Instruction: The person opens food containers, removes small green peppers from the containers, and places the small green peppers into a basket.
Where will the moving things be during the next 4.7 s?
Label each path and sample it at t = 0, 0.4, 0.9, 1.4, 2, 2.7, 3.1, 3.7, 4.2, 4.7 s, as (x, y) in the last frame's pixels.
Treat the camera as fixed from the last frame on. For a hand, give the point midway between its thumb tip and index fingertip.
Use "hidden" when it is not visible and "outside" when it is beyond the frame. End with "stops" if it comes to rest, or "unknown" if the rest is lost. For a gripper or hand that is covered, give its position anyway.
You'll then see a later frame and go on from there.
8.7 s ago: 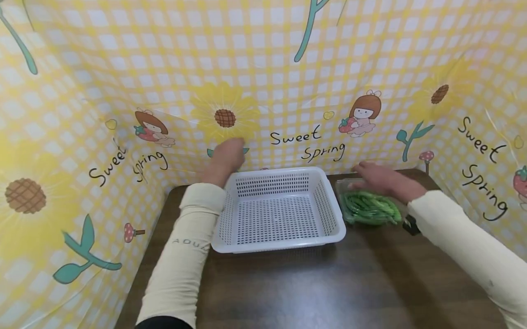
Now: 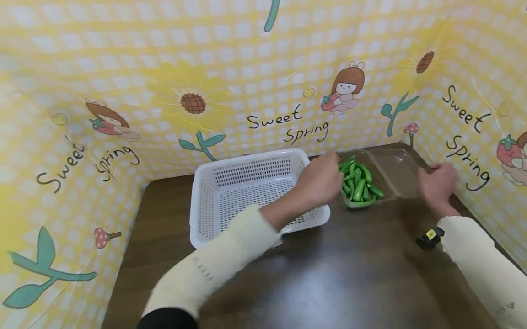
clear plastic clamshell container: (361, 181) (350, 182) stops
small green pepper: hidden hidden hidden hidden hidden (285, 137) (257, 144) (233, 163) (223, 179) (227, 186)
left hand: (323, 173) (228, 216) (200, 241) (203, 240) (201, 239) stops

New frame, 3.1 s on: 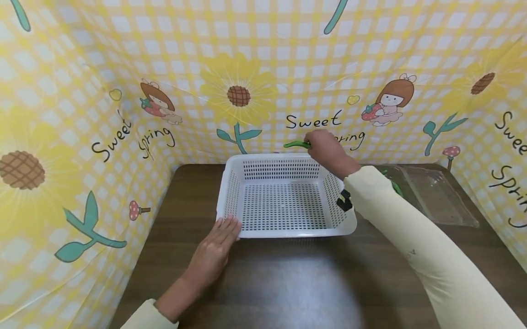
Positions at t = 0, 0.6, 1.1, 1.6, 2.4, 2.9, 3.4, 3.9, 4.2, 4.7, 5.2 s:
small green pepper: (298, 144) (270, 159) (257, 173) (258, 181) (263, 181) stops
small green pepper: hidden hidden hidden hidden hidden hidden hidden hidden (371, 164) (349, 141) (310, 139)
right hand: (298, 147) (268, 160) (253, 174) (255, 179) (280, 154) (364, 163) (366, 178) (363, 179) (362, 168) (338, 145) (300, 143)

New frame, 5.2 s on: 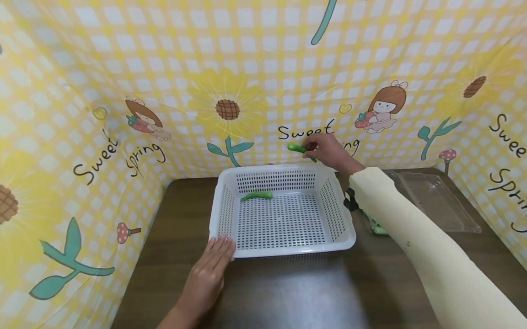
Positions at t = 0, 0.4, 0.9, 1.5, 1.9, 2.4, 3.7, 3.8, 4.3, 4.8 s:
small green pepper: (302, 150) (285, 156) (256, 183) (249, 199) (249, 199) (255, 199) stops
right hand: (293, 153) (276, 159) (252, 186) (249, 198) (249, 199) (292, 172) (355, 185) (355, 185) (354, 185) (353, 169)

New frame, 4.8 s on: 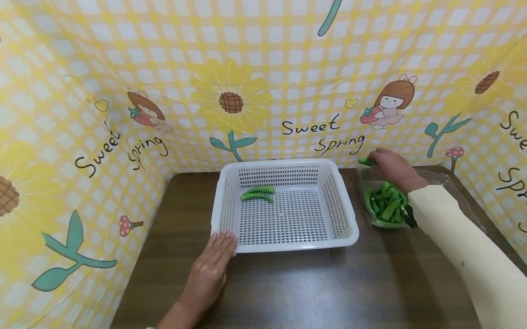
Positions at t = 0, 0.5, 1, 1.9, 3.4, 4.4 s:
small green pepper: (369, 163) (333, 152) (292, 166) (249, 200) (258, 199) (258, 199)
right hand: (358, 165) (324, 155) (285, 165) (244, 199) (367, 180) (374, 206)

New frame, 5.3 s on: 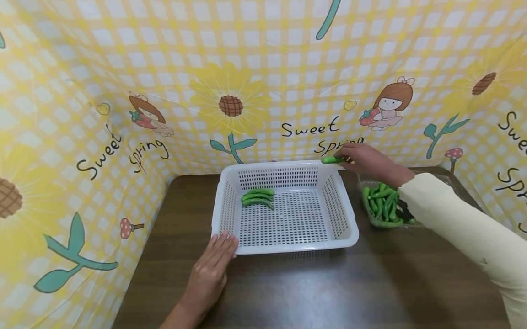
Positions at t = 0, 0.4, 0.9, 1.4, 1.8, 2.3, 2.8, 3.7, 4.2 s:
small green pepper: (335, 160) (296, 163) (265, 184) (251, 203) (252, 205) (260, 204) stops
small green pepper: hidden hidden hidden hidden hidden hidden hidden (379, 195) (379, 173)
right hand: (327, 164) (290, 167) (260, 186) (246, 202) (248, 202) (268, 180) (355, 172) (374, 200) (368, 181)

